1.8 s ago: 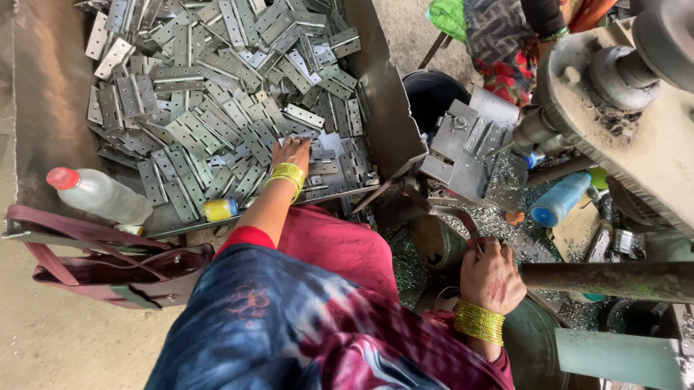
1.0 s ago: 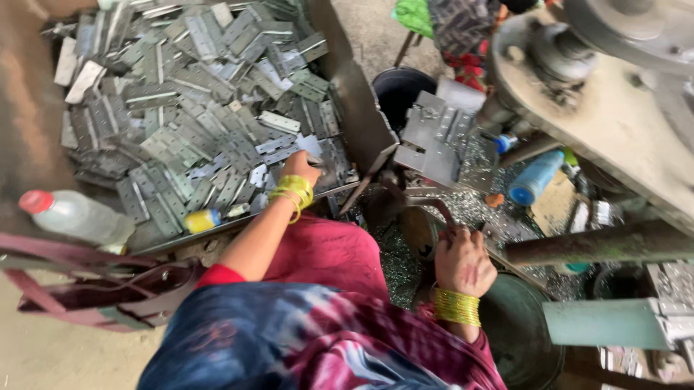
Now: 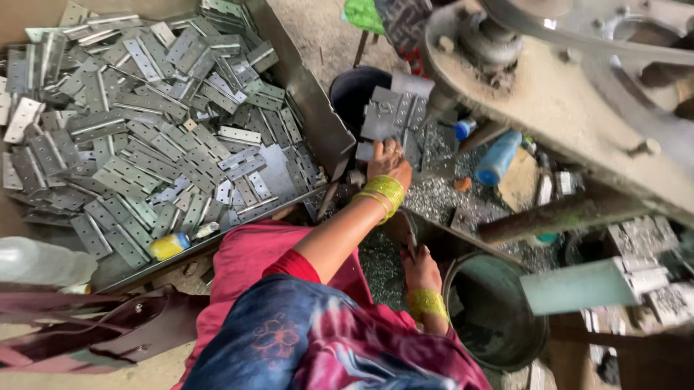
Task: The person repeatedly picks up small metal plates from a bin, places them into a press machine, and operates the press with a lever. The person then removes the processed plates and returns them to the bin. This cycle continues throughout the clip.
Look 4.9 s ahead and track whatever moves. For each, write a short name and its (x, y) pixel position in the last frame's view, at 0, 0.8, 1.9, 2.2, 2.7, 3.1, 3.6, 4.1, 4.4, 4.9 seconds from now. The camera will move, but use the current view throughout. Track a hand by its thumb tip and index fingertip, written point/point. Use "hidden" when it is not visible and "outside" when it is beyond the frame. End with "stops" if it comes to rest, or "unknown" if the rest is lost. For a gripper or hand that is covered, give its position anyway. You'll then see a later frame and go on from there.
curved metal press lever: (411, 235) (407, 240) (416, 225) (417, 211) (416, 208) (405, 236) (406, 236) (407, 235) (411, 234) (414, 228)
steel hinge plate: (399, 145) (402, 132) (405, 119) (418, 167) (403, 157) (401, 136) (402, 131) (396, 123) (408, 115) (409, 114)
steel hinge plate: (410, 112) (414, 100) (416, 79) hidden hidden hidden hidden hidden hidden hidden
left hand: (400, 171)/(395, 165) (405, 153)/(403, 140) (399, 154)/(403, 138) (408, 170)/(419, 164) (392, 178)/(392, 171) (402, 161)/(399, 153) (398, 152)/(398, 127) (402, 148)/(400, 136) (405, 141)/(399, 126) (410, 141)/(401, 131)
right hand: (406, 252)/(418, 249) (408, 258)/(419, 252) (416, 241)/(433, 235) (429, 209)/(438, 204) (430, 208)/(436, 206) (405, 253)/(418, 247) (405, 254)/(417, 251) (405, 255)/(416, 256) (409, 251)/(421, 251) (413, 244)/(424, 245)

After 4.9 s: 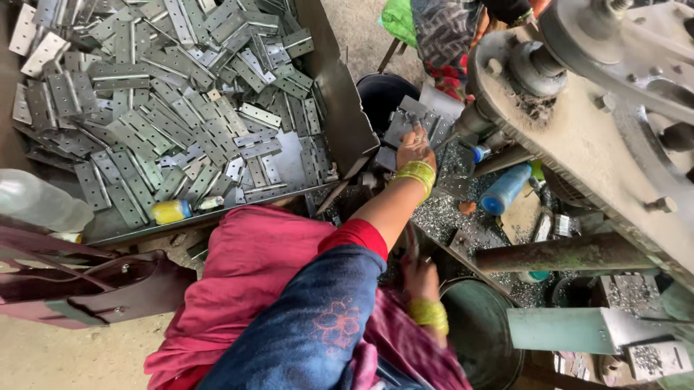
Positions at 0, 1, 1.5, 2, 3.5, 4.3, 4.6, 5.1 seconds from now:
curved metal press lever: (412, 241) (419, 217) (422, 224) (417, 226) (406, 247) (422, 217) (429, 224) (416, 216)
steel hinge plate: (430, 129) (432, 130) (432, 130) (432, 130) (439, 109) hidden hidden hidden
steel hinge plate: hidden (312, 168) (417, 170) (417, 154) (417, 137) (409, 178) (425, 157) (419, 147)
left hand: (427, 155)/(419, 143) (303, 170)/(307, 164) (410, 189)/(410, 184) (416, 181)/(412, 170) (413, 160)/(419, 147) (403, 200)/(407, 185) (430, 165)/(419, 164) (414, 173)/(410, 164)
right hand: (408, 256)/(418, 259) (421, 240)/(435, 237) (422, 233)/(435, 230) (406, 239)/(429, 225) (397, 262)/(409, 263) (431, 228)/(441, 218) (436, 222)/(442, 217) (419, 231)/(432, 228)

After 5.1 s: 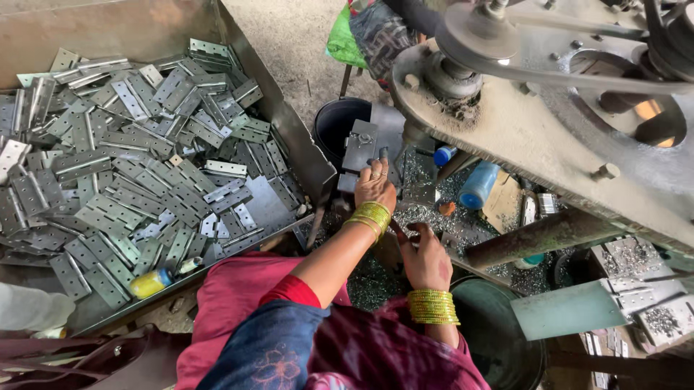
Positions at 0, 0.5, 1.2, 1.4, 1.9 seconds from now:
curved metal press lever: (396, 230) (400, 244) (394, 260) (400, 249) (402, 249)
steel hinge plate: (384, 163) (381, 157) (379, 152) (385, 146) (386, 145)
left hand: (385, 188)/(380, 180) (374, 188)/(375, 177) (384, 174)/(382, 166) (388, 167)/(382, 155) (389, 172)/(383, 163)
right hand: (401, 244)/(414, 237) (398, 269)/(410, 268) (392, 283)/(403, 279) (398, 273)/(411, 265) (398, 270)/(413, 273)

